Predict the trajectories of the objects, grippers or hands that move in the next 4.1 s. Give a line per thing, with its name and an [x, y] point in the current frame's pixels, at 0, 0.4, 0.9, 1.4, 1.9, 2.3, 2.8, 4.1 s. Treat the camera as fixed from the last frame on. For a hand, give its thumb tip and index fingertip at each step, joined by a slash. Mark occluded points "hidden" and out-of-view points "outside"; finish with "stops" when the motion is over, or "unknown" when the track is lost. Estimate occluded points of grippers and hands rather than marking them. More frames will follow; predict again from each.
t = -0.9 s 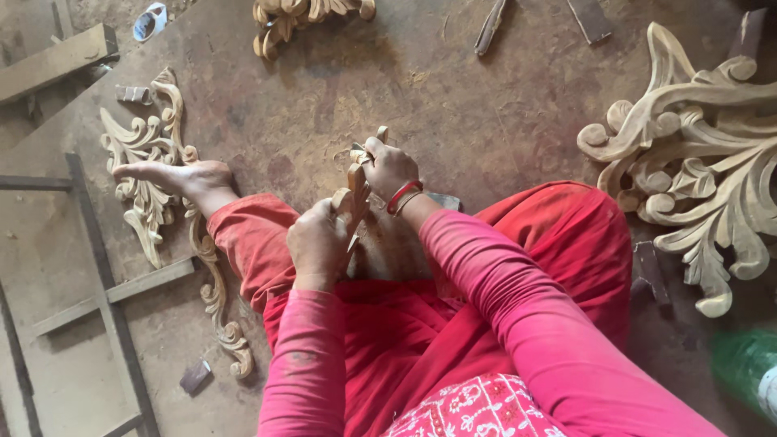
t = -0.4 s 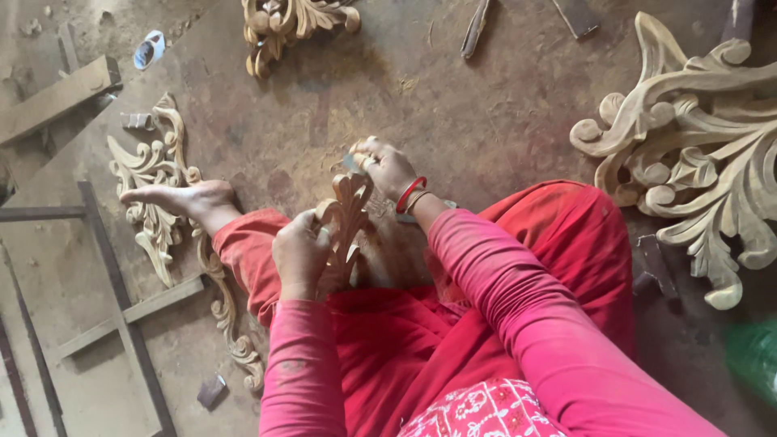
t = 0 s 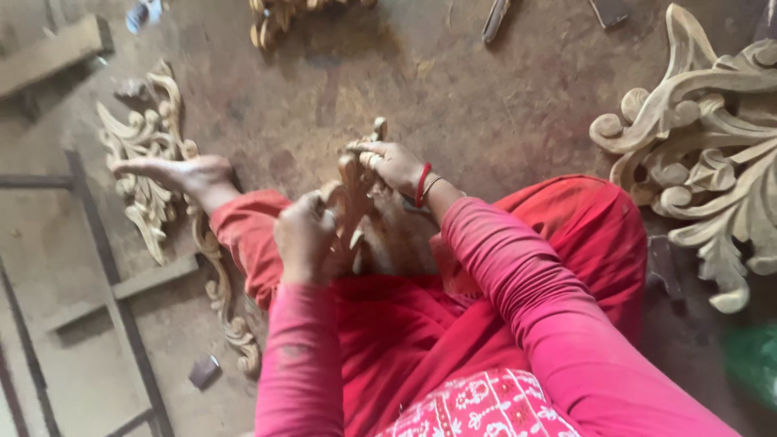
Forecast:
small carved wooden ornament: [350, 200] [352, 203] [365, 198] [367, 197] [377, 192] [376, 189] [382, 186] [387, 175]
small folded sandpaper piece: [358, 149] [369, 152] [383, 167] [393, 167] [402, 163] [405, 172] hidden [431, 180]
left hand: [327, 211]/[325, 202] [335, 209]/[330, 203] [347, 208]/[343, 211] [351, 209]/[348, 207] [357, 212]/[355, 212] [367, 213]/[362, 213] [368, 206]/[366, 206] [372, 186]/[367, 187]
right hand: [362, 161]/[349, 149] [369, 163]/[359, 147] [376, 154]/[367, 159] [391, 153]/[385, 167] [399, 158]/[388, 163] [401, 166]/[387, 161] [385, 170]/[379, 153] [437, 164]/[426, 142]

